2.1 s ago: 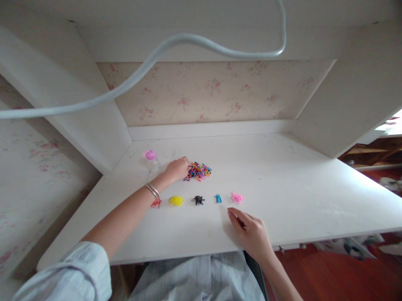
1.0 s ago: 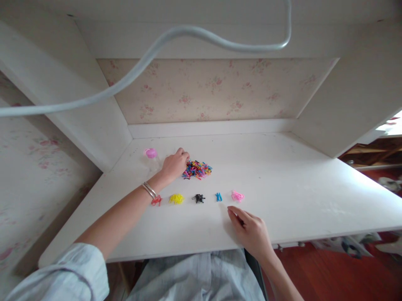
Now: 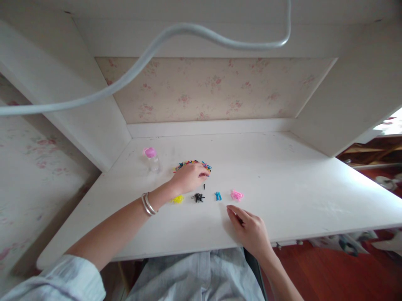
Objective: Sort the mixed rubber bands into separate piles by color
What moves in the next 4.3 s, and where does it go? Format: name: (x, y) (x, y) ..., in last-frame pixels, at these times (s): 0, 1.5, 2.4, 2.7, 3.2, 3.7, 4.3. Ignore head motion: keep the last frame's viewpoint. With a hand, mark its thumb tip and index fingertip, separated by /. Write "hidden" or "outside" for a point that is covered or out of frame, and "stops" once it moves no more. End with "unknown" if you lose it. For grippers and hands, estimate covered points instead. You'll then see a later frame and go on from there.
black rubber band: (204, 186) (203, 195) hidden hidden hidden hidden hidden
blue rubber band: hidden hidden (211, 165) (213, 164) (220, 193) (220, 197) hidden
left hand: (207, 177)/(209, 178) (197, 192)/(204, 197) (135, 217)/(138, 214) (135, 218)/(139, 215) (139, 218)/(142, 214) (140, 217)/(143, 213) (177, 181)/(179, 182)
right hand: (231, 213)/(226, 210) (231, 213)/(226, 210) (211, 167)/(210, 167) (216, 164)/(215, 167) (226, 198)/(224, 200) (226, 203)/(224, 205) (232, 214)/(229, 209)

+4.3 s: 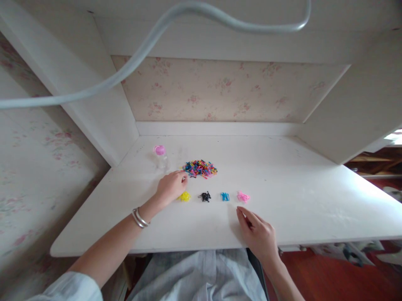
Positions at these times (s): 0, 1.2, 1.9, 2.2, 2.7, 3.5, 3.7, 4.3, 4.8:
pink rubber band: hidden hidden (211, 175) (239, 192) hidden hidden hidden hidden hidden
blue rubber band: hidden hidden hidden hidden hidden hidden hidden (199, 168) (220, 184)
left hand: (185, 179)/(186, 180) (190, 170)/(190, 171) (210, 176)/(209, 177) (238, 193)/(237, 193) (234, 188)/(234, 192) (160, 209)/(160, 216) stops
right hand: (240, 214)/(236, 210) (239, 215)/(236, 211) (239, 215)/(236, 211) (239, 215)/(235, 212) (238, 215)/(234, 211) (195, 178)/(195, 176) (190, 174)/(194, 177) (199, 168)/(199, 173) (224, 184)/(223, 189)

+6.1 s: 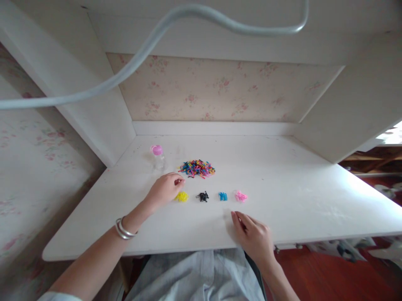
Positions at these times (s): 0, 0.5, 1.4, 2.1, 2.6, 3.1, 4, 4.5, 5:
pink rubber band: hidden hidden (189, 168) (225, 186) (238, 191) (238, 190) hidden hidden hidden
left hand: (183, 181)/(183, 184) (189, 174)/(190, 176) (189, 168)/(188, 169) (226, 180)/(225, 184) (239, 185)/(238, 188) (219, 169)/(220, 175) (134, 206)/(122, 223) (136, 206)/(124, 222) (137, 206)/(126, 222)
right hand: (234, 218)/(233, 217) (235, 218)/(234, 219) (235, 218)/(233, 218) (236, 218)/(234, 218) (236, 218)/(233, 218) (236, 218)/(234, 219) (214, 173)/(214, 173) (210, 173)/(209, 173) (210, 173)/(210, 172)

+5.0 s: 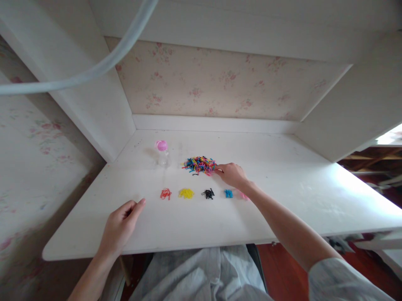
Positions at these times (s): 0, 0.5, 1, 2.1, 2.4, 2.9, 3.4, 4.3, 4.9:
pink rubber band: hidden (217, 171) (219, 171) (246, 185) hidden hidden hidden hidden hidden
left hand: (144, 203)/(132, 220) (144, 204)/(133, 220) (145, 204)/(132, 220) (145, 205)/(133, 220) (153, 202)/(140, 217) (208, 188)/(201, 193) (210, 173)/(209, 174) (208, 167)/(208, 168) (205, 168)/(207, 166)
right hand: (216, 170)/(215, 170) (219, 171)/(217, 169) (221, 170)/(220, 171) (250, 184)/(250, 190) (255, 189)/(252, 194) (268, 193)/(264, 192) stops

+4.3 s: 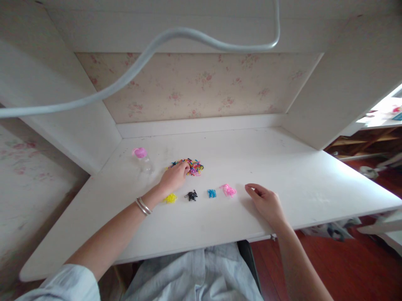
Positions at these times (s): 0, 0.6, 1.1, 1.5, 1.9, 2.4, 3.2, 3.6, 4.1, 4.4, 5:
pink rubber band: hidden (188, 171) (193, 175) (225, 184) hidden hidden hidden hidden hidden hidden hidden
red rubber band: hidden hidden hidden hidden hidden hidden hidden (189, 166) (149, 194) (145, 199) hidden
left hand: (188, 169)/(189, 170) (186, 171)/(189, 168) (191, 176)/(193, 177) (223, 184)/(226, 185) (226, 181)/(226, 185) (161, 185)/(162, 182) (138, 207)/(141, 206) (138, 211)/(143, 208) (123, 207)/(127, 205) (124, 204)/(127, 204) (160, 181)/(163, 181)
right hand: (248, 187)/(246, 189) (247, 188)/(246, 189) (247, 187)/(245, 189) (247, 187)/(245, 189) (248, 188)/(246, 189) (245, 186)/(243, 187) (189, 176)/(191, 180) (192, 168)/(193, 173) (154, 196)/(158, 200) (152, 202)/(154, 205) (229, 203)/(229, 202)

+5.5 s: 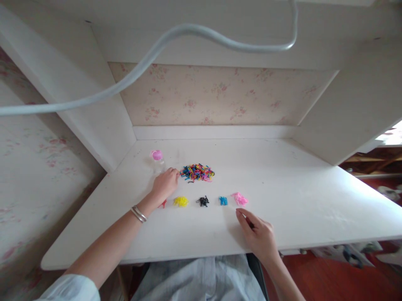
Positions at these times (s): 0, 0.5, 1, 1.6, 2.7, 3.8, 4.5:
red rubber band: (180, 174) (162, 192) hidden hidden hidden hidden hidden
left hand: (178, 175)/(178, 176) (157, 195)/(158, 194) (149, 210)/(150, 207) (147, 208)/(149, 207) (180, 193)/(180, 196) (182, 174)/(181, 175) (150, 207)/(151, 205)
right hand: (239, 215)/(236, 213) (237, 213)/(234, 212) (196, 184)/(195, 184) (197, 184)/(195, 187) (250, 204)/(246, 204) (249, 210)/(246, 209) (245, 207)/(243, 207)

